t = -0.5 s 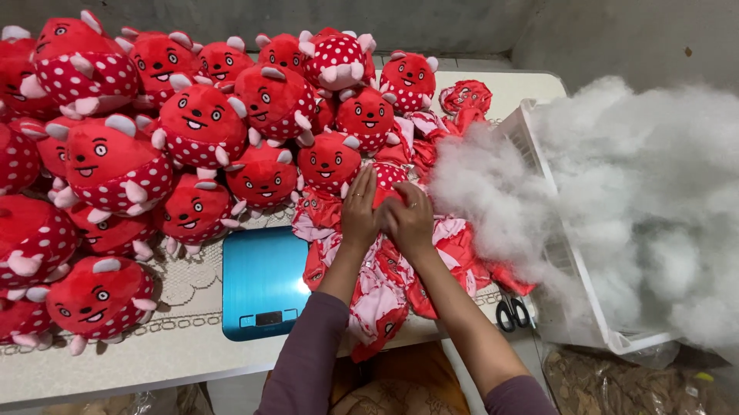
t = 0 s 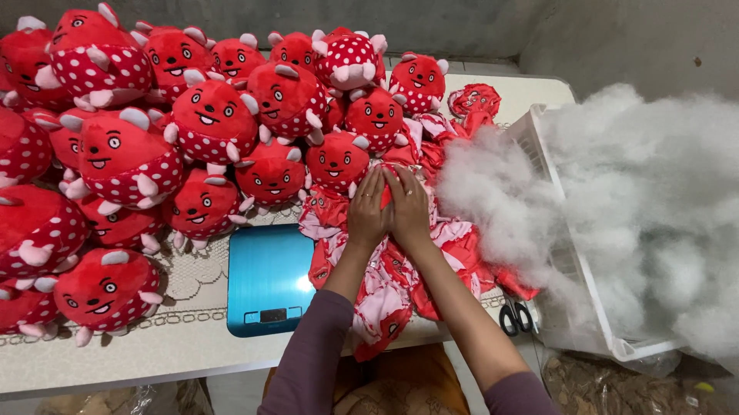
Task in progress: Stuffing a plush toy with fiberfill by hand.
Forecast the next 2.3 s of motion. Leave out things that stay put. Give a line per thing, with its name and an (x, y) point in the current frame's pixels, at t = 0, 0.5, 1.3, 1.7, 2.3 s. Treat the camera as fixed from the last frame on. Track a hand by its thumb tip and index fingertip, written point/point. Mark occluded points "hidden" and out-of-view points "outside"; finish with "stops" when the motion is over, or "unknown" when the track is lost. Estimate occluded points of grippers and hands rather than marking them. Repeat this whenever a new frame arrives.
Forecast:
right hand: (392, 198)/(385, 169) (388, 213)/(391, 205) (395, 222)/(389, 214) (392, 187)/(390, 178) (403, 204)/(391, 165)

